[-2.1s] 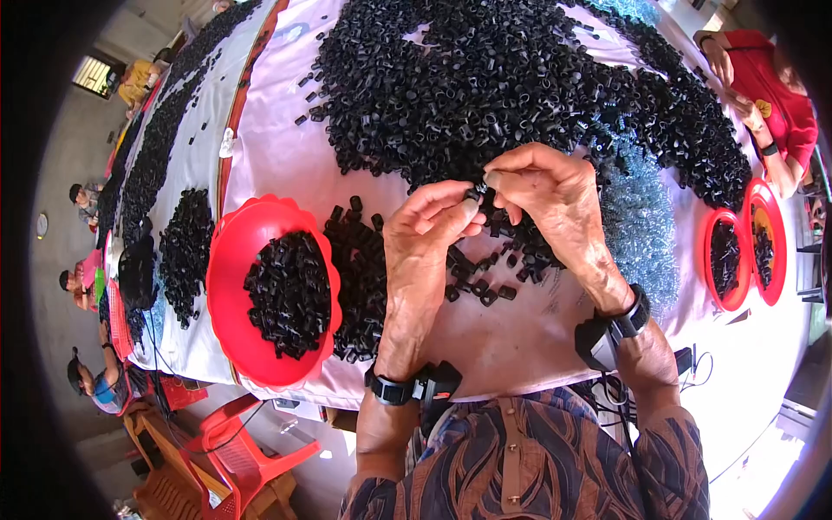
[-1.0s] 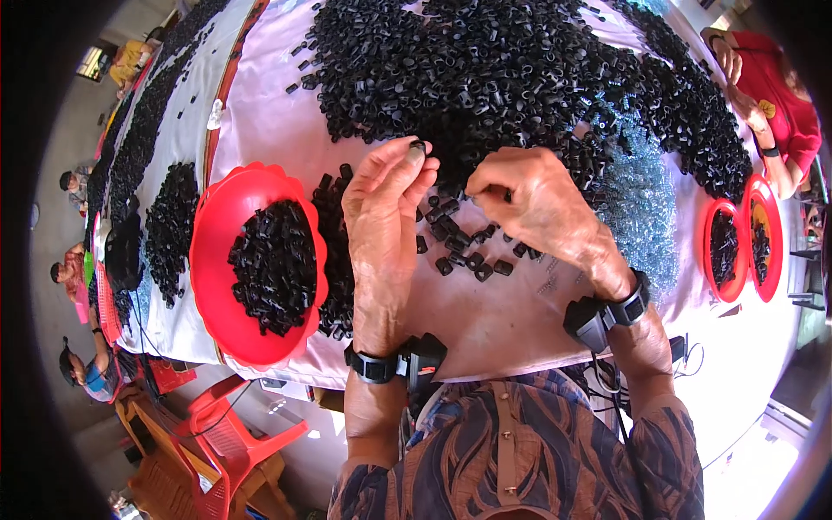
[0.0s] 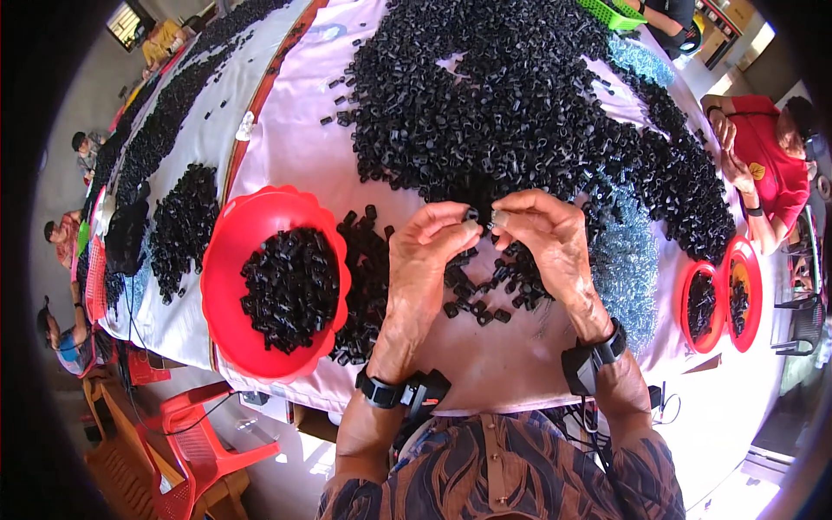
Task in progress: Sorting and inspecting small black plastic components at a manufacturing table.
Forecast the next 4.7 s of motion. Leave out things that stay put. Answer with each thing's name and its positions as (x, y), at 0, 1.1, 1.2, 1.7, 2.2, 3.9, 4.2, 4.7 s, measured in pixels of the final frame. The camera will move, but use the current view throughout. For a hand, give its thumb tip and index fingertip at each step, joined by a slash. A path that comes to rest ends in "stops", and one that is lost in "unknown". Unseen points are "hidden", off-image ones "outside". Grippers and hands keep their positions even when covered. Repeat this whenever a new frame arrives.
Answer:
small black plastic cap: (472, 214) (476, 222) (479, 223) (490, 225) (488, 222) (491, 221) (493, 224) (496, 229)
left hand: (471, 227)/(465, 211) (478, 233)/(472, 215) (479, 234)/(475, 217) (485, 236)/(483, 215) (483, 231)/(484, 215) (483, 234)/(481, 213) (487, 234)/(485, 215) (490, 237)/(489, 222)

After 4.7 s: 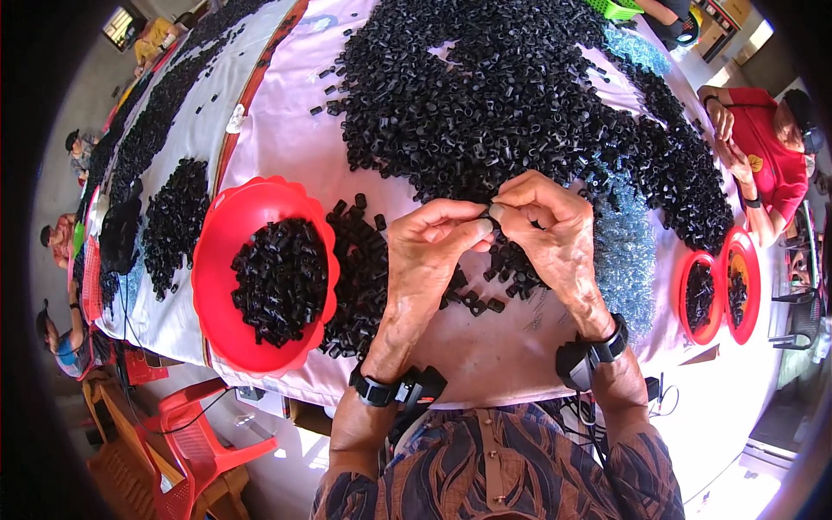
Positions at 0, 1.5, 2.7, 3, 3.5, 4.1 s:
small black plastic cap: (489, 217) (473, 213) (467, 216) (482, 210) (482, 211) (425, 183)
left hand: (483, 225)/(482, 209) (468, 213)/(472, 211) (455, 227)/(456, 210) (473, 223)/(467, 202) (479, 224)/(475, 206) (426, 193)/(420, 172)
right hand: (497, 211)/(500, 206) (473, 233)/(485, 207) (490, 229)/(488, 217) (501, 201)/(496, 193) (497, 204)/(496, 201) (478, 248)/(476, 240)

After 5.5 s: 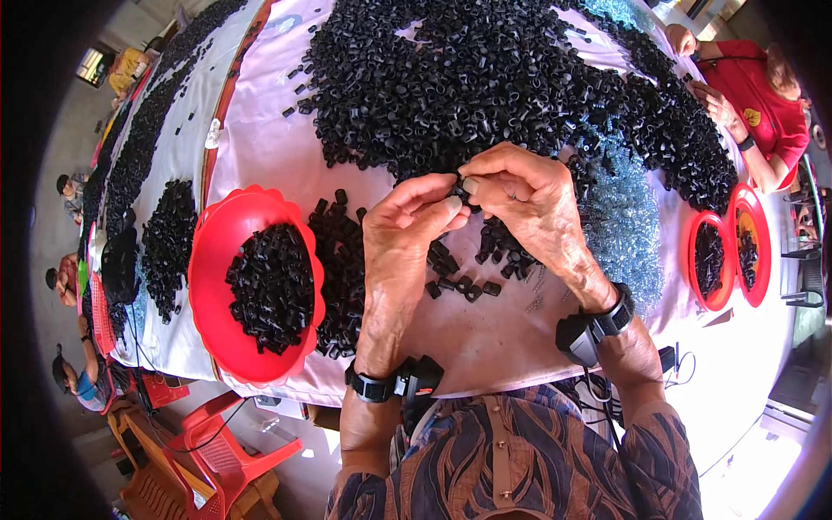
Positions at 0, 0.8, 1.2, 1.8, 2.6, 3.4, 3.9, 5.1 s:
left hand: (453, 202)/(451, 180) (450, 199)/(452, 182) (449, 192)/(454, 188) (452, 200)/(455, 198) (447, 193)/(453, 185) (447, 191)/(447, 193) (286, 236)/(277, 223) (426, 205)/(430, 191)
right hand: (474, 187)/(467, 174) (473, 189)/(471, 179) (460, 213)/(464, 178) (469, 217)/(471, 185) (460, 212)/(466, 178) (463, 215)/(468, 183) (482, 171)/(491, 157) (478, 203)/(471, 189)

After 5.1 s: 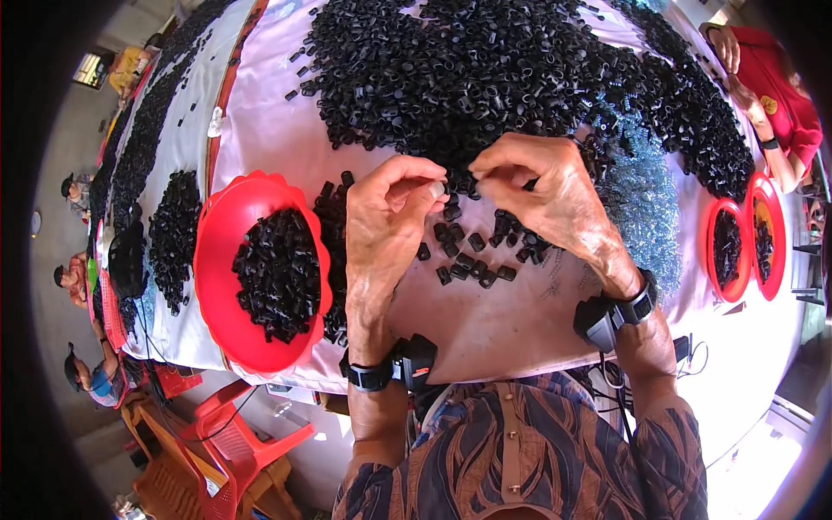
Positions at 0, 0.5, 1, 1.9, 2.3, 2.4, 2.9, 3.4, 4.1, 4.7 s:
small black plastic cap: (439, 183) (447, 167) (421, 166) (440, 168) (467, 173) (468, 173) (486, 181) (482, 185) (391, 150) (401, 148)
left hand: (437, 185)/(440, 171) (447, 181)/(447, 159) (418, 173)/(415, 151) (435, 177)/(436, 157) (457, 178)/(461, 167) (457, 179)/(461, 165) (477, 186)/(478, 177) (478, 199)/(473, 178) (378, 160)/(378, 149) (391, 157)/(387, 144)
right hand: (491, 183)/(483, 168) (488, 173)/(484, 171) (510, 228)/(494, 222) (484, 184)/(469, 152) (485, 170)/(486, 156) (483, 169)/(483, 160) (493, 168)/(492, 171) (523, 127)/(522, 125) (526, 225)/(526, 223) (556, 310)/(581, 291)

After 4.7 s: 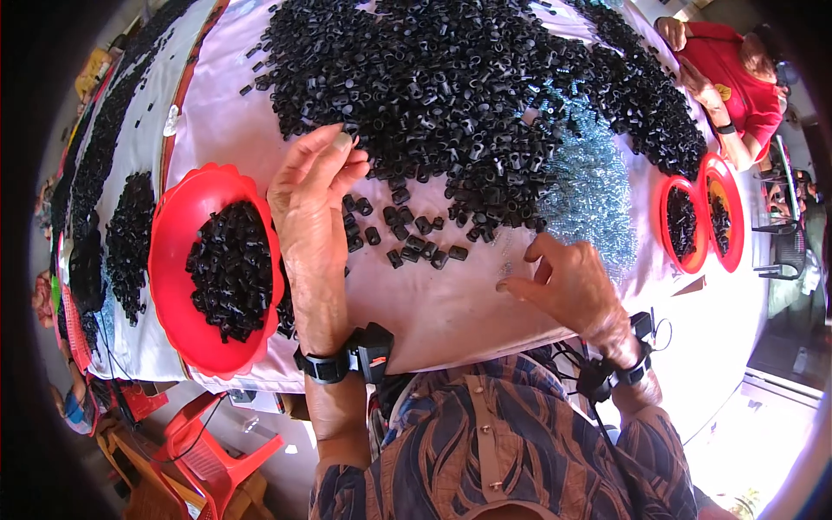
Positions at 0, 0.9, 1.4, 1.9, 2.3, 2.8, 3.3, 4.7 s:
small black plastic cap: (350, 134) (357, 131) (369, 135) (388, 146) (419, 161) (429, 164) (430, 164) (388, 144)
left hand: (339, 143)/(336, 131) (346, 140)/(348, 130) (358, 145)/(364, 135) (378, 157)/(384, 144) (407, 168)/(410, 154) (416, 170)/(420, 157) (421, 170)/(424, 159) (383, 155)/(383, 138)
right hand: (511, 289)/(535, 269) (467, 173)/(459, 147) (457, 187)/(459, 175) (455, 175)/(443, 162) (446, 148)/(440, 147) (442, 158)/(443, 153) (442, 158)/(444, 156) (468, 207)/(460, 199)

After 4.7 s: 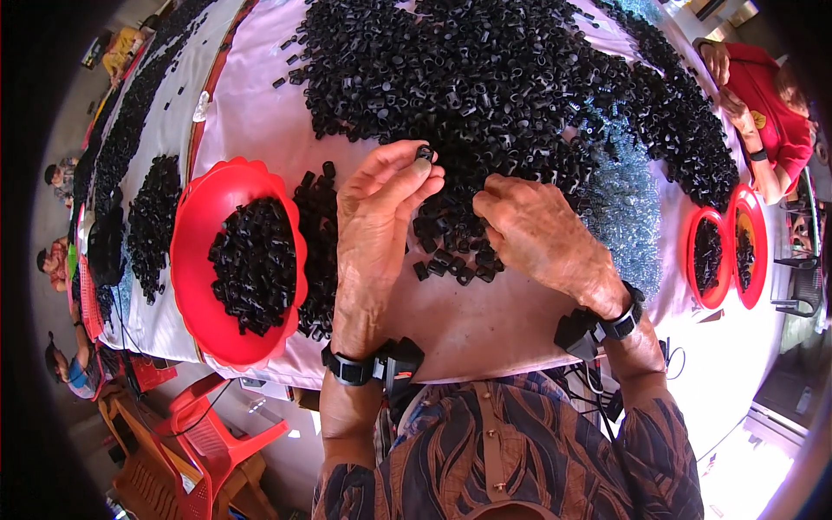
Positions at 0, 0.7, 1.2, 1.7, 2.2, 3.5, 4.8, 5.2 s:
small black plastic cap: (424, 153) (466, 174) (465, 174) (469, 175) (469, 177) (462, 180) (463, 183) (462, 173)
left hand: (418, 165)/(419, 147) (458, 184)/(460, 163) (457, 183)/(459, 166) (463, 186)/(465, 167) (467, 188)/(464, 167) (454, 185)/(459, 177) (454, 188)/(458, 183) (453, 181)/(455, 173)
right hand: (500, 224)/(492, 215) (495, 172)/(484, 153) (483, 176)/(477, 157) (486, 172)/(482, 160) (480, 167)/(476, 158) (465, 201)/(475, 170) (471, 204)/(475, 178) (476, 172)/(466, 163)

